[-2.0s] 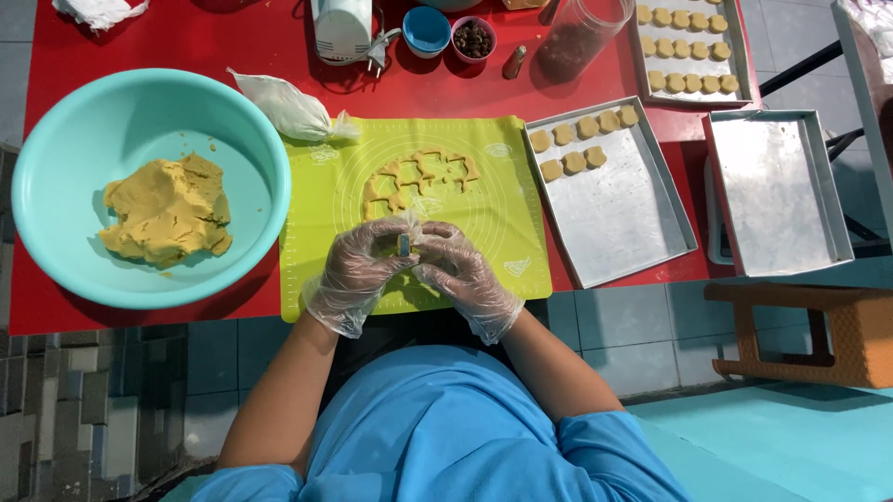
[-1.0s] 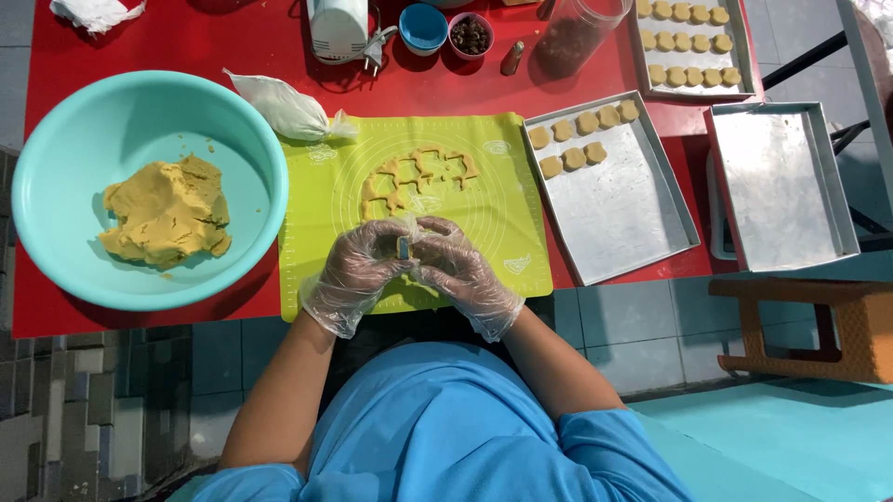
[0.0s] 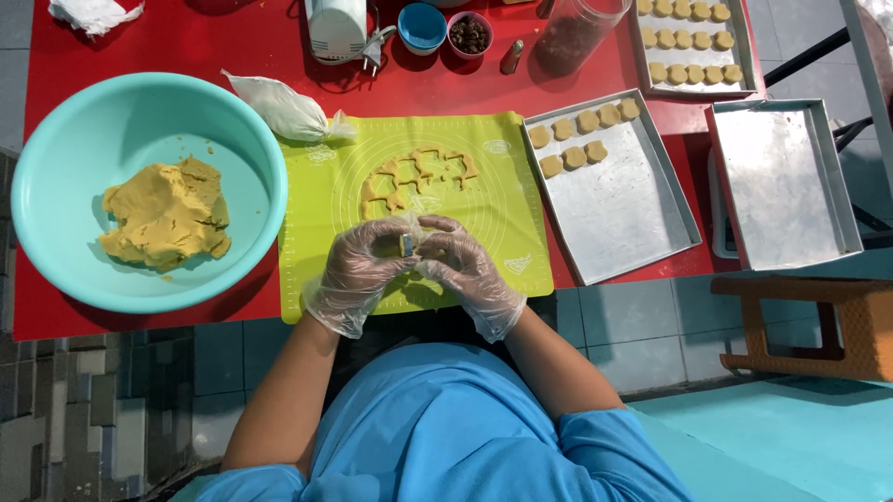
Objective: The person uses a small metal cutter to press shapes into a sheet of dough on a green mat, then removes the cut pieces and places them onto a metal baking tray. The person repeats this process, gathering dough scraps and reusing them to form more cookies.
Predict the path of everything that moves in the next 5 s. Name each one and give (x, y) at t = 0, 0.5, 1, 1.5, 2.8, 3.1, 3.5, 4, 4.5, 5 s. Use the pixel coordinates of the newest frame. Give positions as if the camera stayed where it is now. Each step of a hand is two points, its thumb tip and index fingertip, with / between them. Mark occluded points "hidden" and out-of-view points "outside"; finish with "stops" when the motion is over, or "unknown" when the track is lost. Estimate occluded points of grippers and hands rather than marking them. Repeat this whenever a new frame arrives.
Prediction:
small metal cookie cutter: (407, 245) (412, 248) (413, 249) (413, 250) (407, 243) (408, 250) (420, 252) (456, 234) stops
cut cookie dough piece: hidden (406, 248) (407, 249) (407, 250) (396, 244) (398, 250) (410, 255) (385, 246) (398, 240) (423, 246)
left hand: (425, 257)/(408, 226) (428, 260)/(413, 230) (434, 261)/(419, 231) (432, 261)/(416, 231) (424, 259)/(405, 224) (426, 263)/(410, 227) (433, 267)/(426, 232) (387, 257)/(400, 217) (401, 253)/(415, 215) (414, 290)/(411, 206)
right hand: (420, 269)/(414, 247) (421, 270)/(416, 248) (420, 273)/(416, 255) (422, 270)/(417, 245) (419, 271)/(411, 243) (416, 279)/(404, 247) (415, 267)/(417, 257) (451, 250)/(454, 247) (442, 247)/(445, 217) (414, 250)/(414, 239)

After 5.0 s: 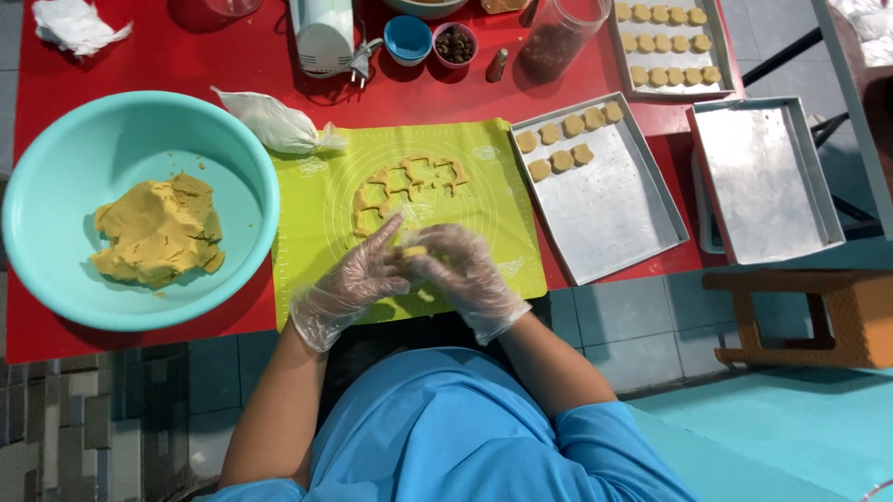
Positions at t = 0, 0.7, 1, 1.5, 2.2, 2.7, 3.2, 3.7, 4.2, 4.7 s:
cut cookie dough piece: (414, 252) (602, 150) stops
dough sheet scraps: (407, 185) (407, 185) (407, 185) (407, 185) (407, 185) (407, 185) (407, 185) (407, 185) (377, 194) (415, 178)
left hand: (407, 297)/(402, 213) (406, 287)/(408, 224) (406, 286)/(409, 226) (404, 285)/(406, 226) (404, 285)/(407, 227) (358, 236)/(363, 232) (371, 251)/(357, 223) (368, 242)/(362, 218) (359, 250)/(354, 209) (347, 251)/(329, 207)
right hand: (406, 257)/(406, 246) (603, 140)/(607, 138) (605, 144)/(604, 143) (597, 164)/(603, 143) (597, 163)/(606, 141) (555, 181)/(556, 152) (434, 247)/(435, 228) (436, 243)/(431, 215) (382, 217)/(376, 173) (349, 223)/(337, 211)

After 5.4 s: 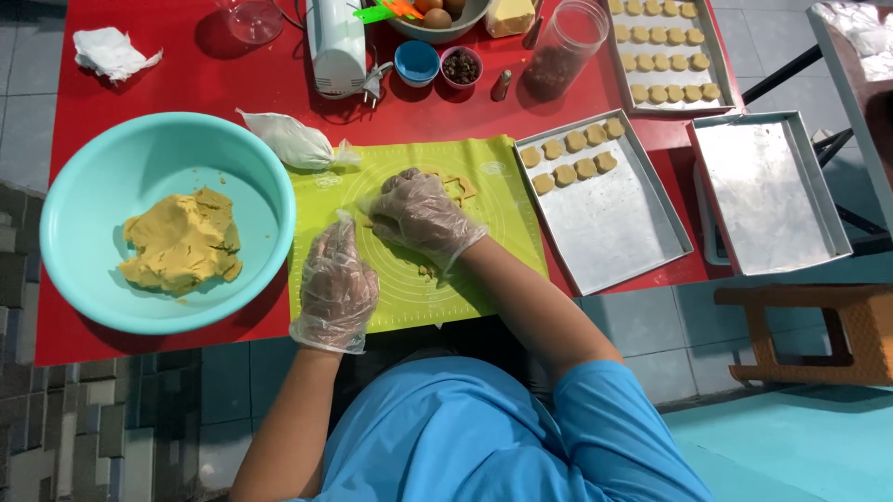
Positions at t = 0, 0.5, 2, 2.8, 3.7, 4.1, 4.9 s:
dough sheet scraps: (430, 195) (414, 206) hidden hidden hidden hidden (490, 239)
right hand: (374, 224)/(369, 214) (398, 217)/(388, 176) (438, 137)/(439, 152) (424, 245)/(410, 214) (394, 241)/(404, 256) (414, 278)/(402, 264) (493, 199)/(478, 224)

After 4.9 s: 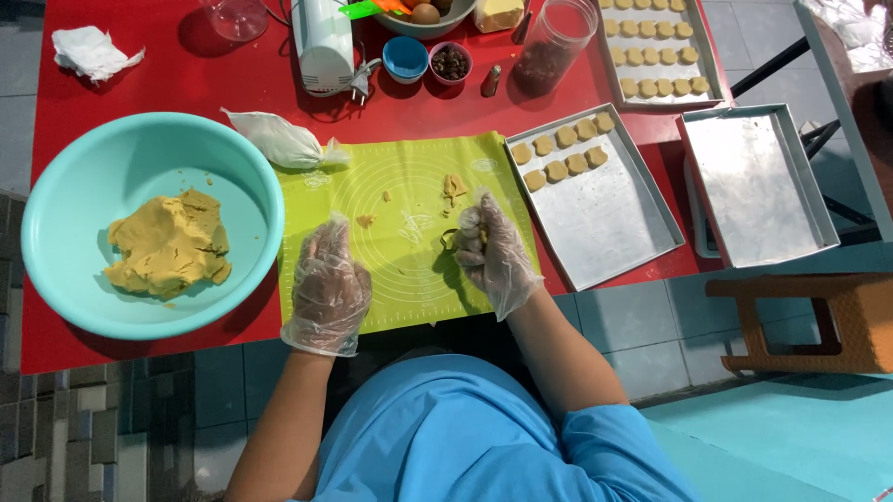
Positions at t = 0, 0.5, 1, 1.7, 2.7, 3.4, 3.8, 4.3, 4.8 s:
dough sheet scraps: (483, 236) (497, 229) (512, 222) hidden (419, 278) (419, 262) (437, 250) (457, 237) (476, 225)
left hand: (357, 260)/(345, 221) (358, 260)/(345, 222) (358, 262)/(346, 223) (356, 260)/(345, 225) (430, 243)/(426, 251) (343, 238)/(416, 232) (374, 263)/(442, 262) (350, 271)/(427, 240) (456, 263)/(436, 228)
right hand: (485, 195)/(470, 221) (493, 189)/(492, 187) (541, 182)/(509, 212) (534, 181)/(515, 230) (419, 298)/(446, 213) (465, 275)/(457, 223) (381, 326)/(368, 264) (470, 260)/(448, 267) (469, 221)/(461, 208)

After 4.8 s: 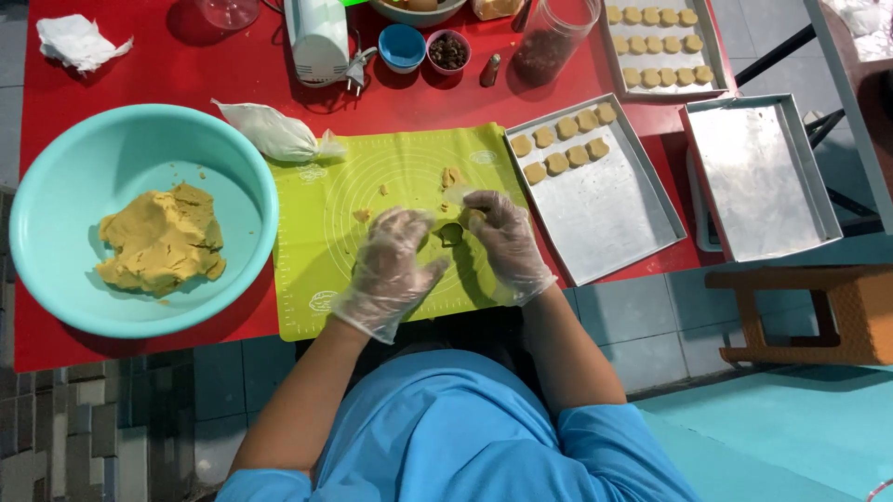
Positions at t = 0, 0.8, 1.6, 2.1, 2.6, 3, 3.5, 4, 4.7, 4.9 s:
dough sheet scraps: (476, 218) (449, 232) (450, 228) (451, 231) (447, 233) (446, 231) (455, 229) (450, 230) stops
left hand: (455, 256)/(435, 221) (455, 238)/(440, 224) (458, 244)/(443, 216) (453, 243)/(447, 225) (445, 242)/(444, 220) (442, 241)/(443, 218) (450, 242)/(449, 223) (454, 245)/(445, 222) (436, 238)/(440, 230) (430, 239)/(437, 230)
right hand: (468, 214)/(460, 201) (451, 237)/(443, 225) (465, 242)/(455, 221) (448, 245)/(444, 226) (457, 275)/(453, 227) (450, 271)/(450, 226) (467, 257)/(470, 202) (453, 261)/(455, 220) (450, 268)/(452, 216) (447, 258)/(448, 218)

